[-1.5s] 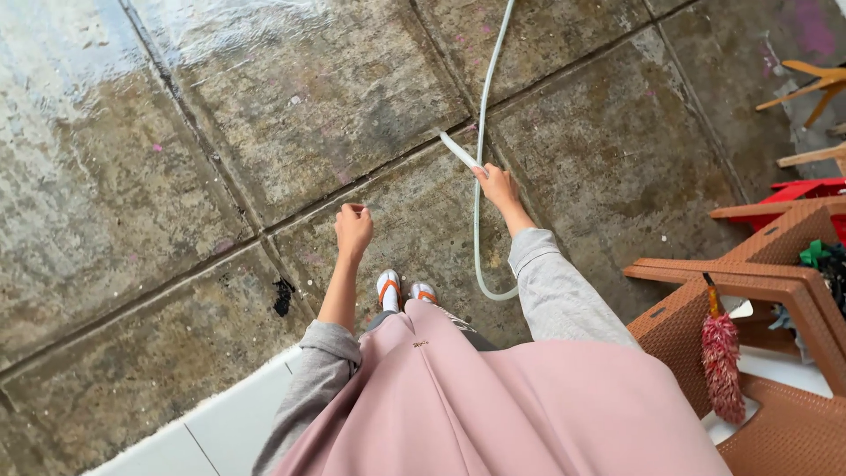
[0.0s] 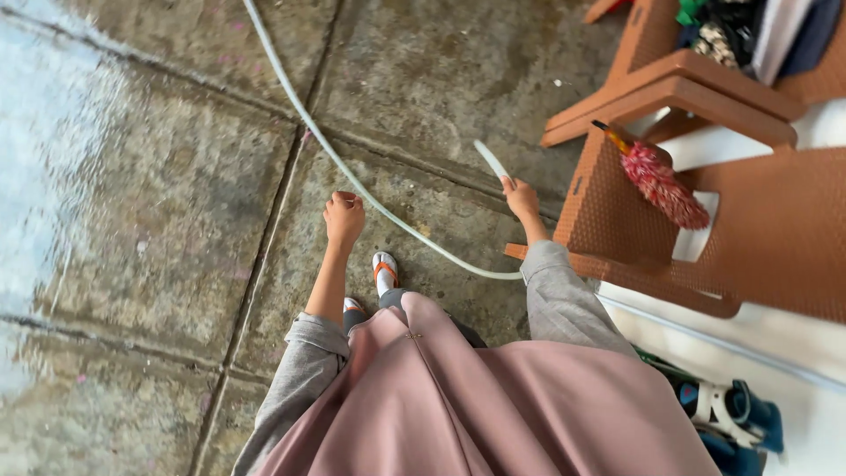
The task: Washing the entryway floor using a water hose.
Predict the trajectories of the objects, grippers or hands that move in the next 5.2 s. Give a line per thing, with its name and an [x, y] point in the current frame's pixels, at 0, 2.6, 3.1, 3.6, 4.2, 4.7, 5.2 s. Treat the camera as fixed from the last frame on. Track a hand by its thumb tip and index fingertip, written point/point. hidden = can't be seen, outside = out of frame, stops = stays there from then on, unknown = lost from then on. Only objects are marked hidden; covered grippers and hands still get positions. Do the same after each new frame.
translucent water hose: [397, 221] [388, 133] [393, 121] [380, 96] [392, 45] [406, 33] [411, 3]
right hand: [501, 175]/[505, 188] outside/[627, 1] outside outside outside outside outside

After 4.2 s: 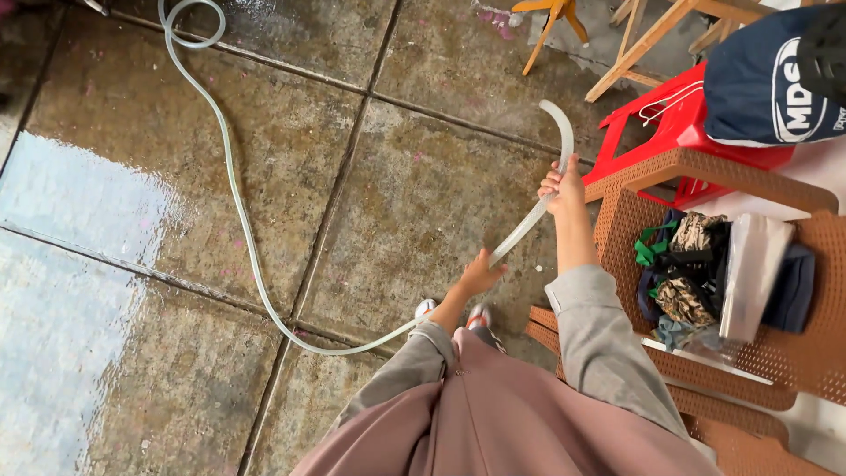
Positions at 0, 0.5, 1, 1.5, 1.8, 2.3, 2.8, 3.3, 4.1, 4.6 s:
translucent water hose: [317, 349] [330, 339] [337, 304] [343, 283] [350, 282] [356, 277] [350, 282] [337, 303] [334, 353] [319, 334]
left hand: [508, 267]/[492, 251] [496, 262]/[477, 266] [515, 239]/[493, 257] [530, 219]/[507, 238] [505, 210]/[487, 230] [515, 203]/[494, 226] [532, 231]/[507, 250] [482, 283]/[454, 297] [408, 374]/[388, 400] [419, 301]/[398, 323]
right hand: [580, 153]/[556, 166] [604, 169]/[585, 177] [616, 178]/[597, 182] [630, 157]/[609, 161] [592, 121]/[573, 130] [605, 114]/[584, 124] [633, 169]/[608, 174] [568, 204]/[548, 211] [459, 254]/[442, 272] [486, 186]/[466, 201]

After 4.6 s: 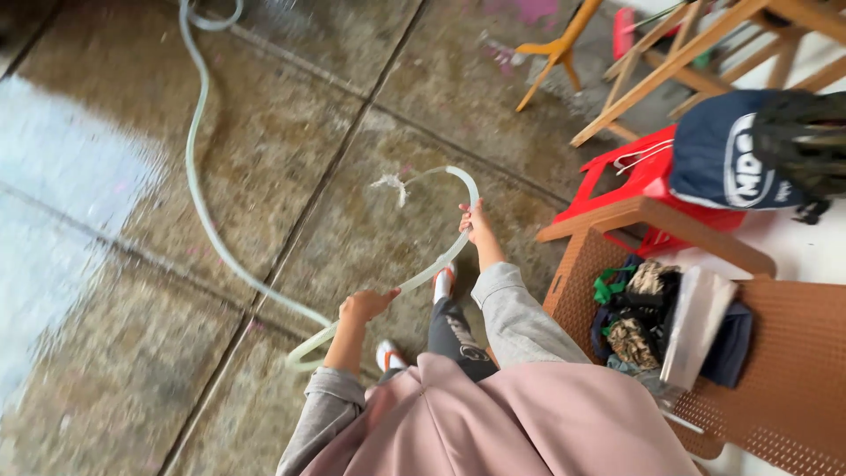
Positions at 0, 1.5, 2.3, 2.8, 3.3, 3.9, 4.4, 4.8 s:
translucent water hose: [297, 307] [274, 145] [300, 46] [291, 35] outside outside outside outside
left hand: [401, 287]/[377, 308] [446, 57]/[419, 84] outside/[471, 15] outside/[460, 6] outside outside outside outside
right hand: [480, 195]/[459, 206] [524, 6]/[513, 19] outside outside outside outside outside outside

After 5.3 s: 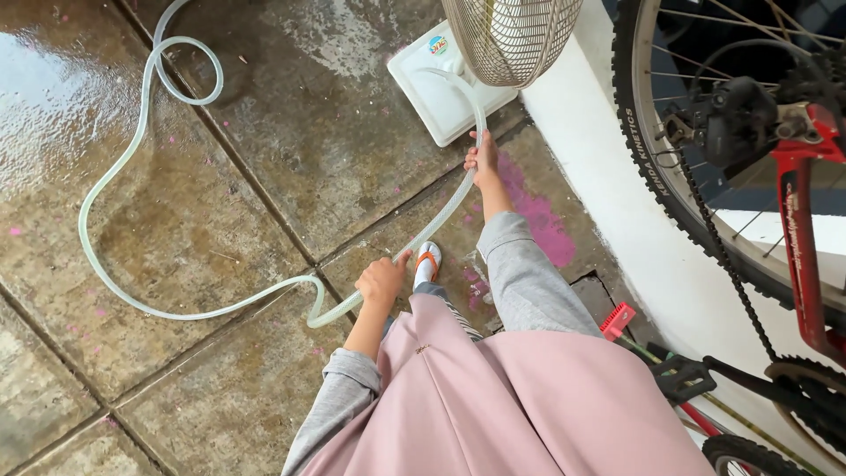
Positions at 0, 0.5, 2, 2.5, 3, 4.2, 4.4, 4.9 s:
translucent water hose: [178, 317] [179, 316] [230, 301] [217, 299] [185, 312] [222, 325] [203, 334] [157, 370]
left hand: [410, 252]/[391, 271] [429, 265]/[403, 279] [514, 294]/[482, 299] [502, 302]/[470, 307] [448, 295]/[417, 299] [347, 349]/[327, 364] [317, 365]/[304, 379] [232, 386]/[245, 400]
right hand: [486, 129]/[472, 133] [519, 180]/[508, 183] [635, 291]/[624, 281] [622, 314]/[613, 302] [559, 262]/[548, 255] [425, 227]/[415, 237] [381, 227]/[372, 239] [258, 206]/[253, 218]

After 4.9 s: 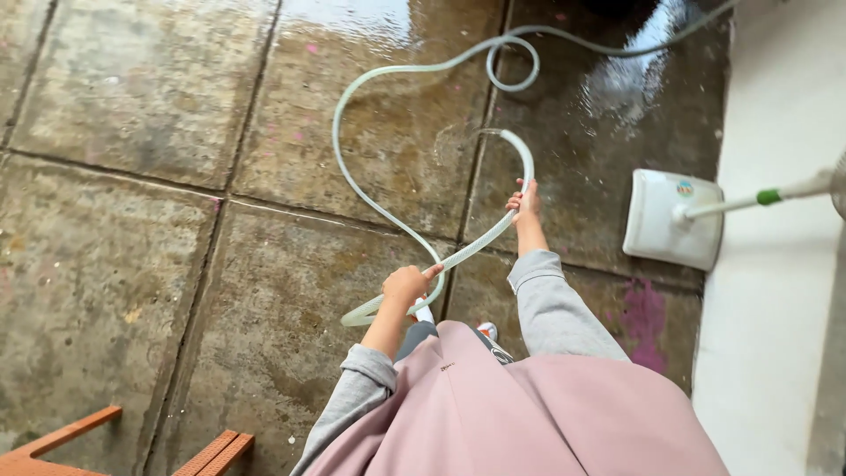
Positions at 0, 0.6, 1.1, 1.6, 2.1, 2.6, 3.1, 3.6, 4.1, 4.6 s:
translucent water hose: [377, 208] [365, 206] [362, 204] [352, 201] [351, 209] [362, 226] [311, 223] [237, 192] [46, 137] outside
left hand: [443, 265]/[417, 284] [404, 263]/[385, 296] [397, 282]/[376, 314] [408, 276]/[391, 303] [435, 256]/[420, 283] [409, 223]/[430, 240] [287, 234]/[290, 239] [164, 243]/[172, 249] [1, 213]/[21, 220] outside
right hand: [532, 177]/[517, 179] [489, 162]/[475, 167] [452, 172]/[440, 181] [473, 172]/[462, 178] [484, 135]/[473, 145] [354, 90]/[344, 96] [193, 117]/[196, 122] [87, 126]/[104, 128] outside outside

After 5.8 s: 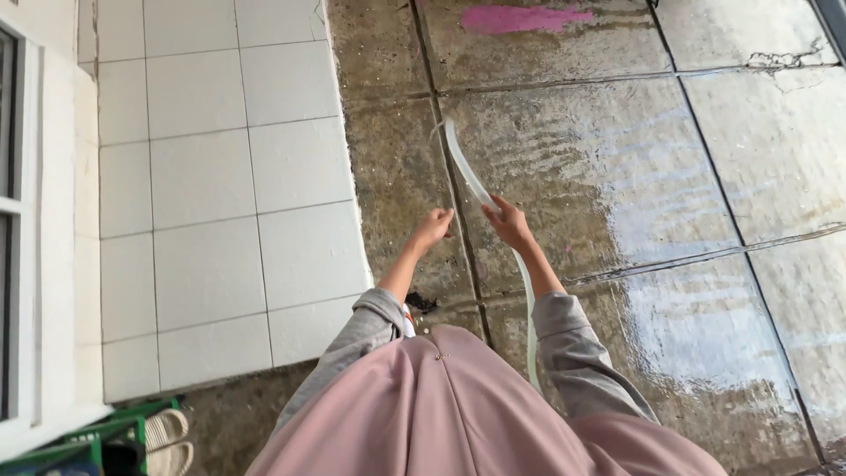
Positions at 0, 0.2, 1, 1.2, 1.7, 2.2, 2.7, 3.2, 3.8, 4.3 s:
translucent water hose: [521, 264] [514, 229] [457, 118] [452, 112] [448, 96] [450, 108] [455, 111] [457, 114] [435, 97] [434, 83]
left hand: [453, 209]/[450, 220] [448, 167]/[449, 180] [449, 84]/[452, 101] [442, 75]/[445, 93] [432, 61]/[439, 79] [437, 75]/[441, 93] [441, 67]/[445, 86] [439, 69]/[449, 89] [427, 76]/[435, 93] [408, 44]/[428, 53]
right hand: [482, 205]/[489, 193] [477, 168]/[485, 155] [469, 122]/[472, 110] [466, 118]/[470, 108] [459, 101]/[464, 96] [458, 108]/[464, 106] [462, 116]/[468, 118] [458, 123]/[459, 125] [435, 84]/[433, 90] [439, 82]/[439, 93]

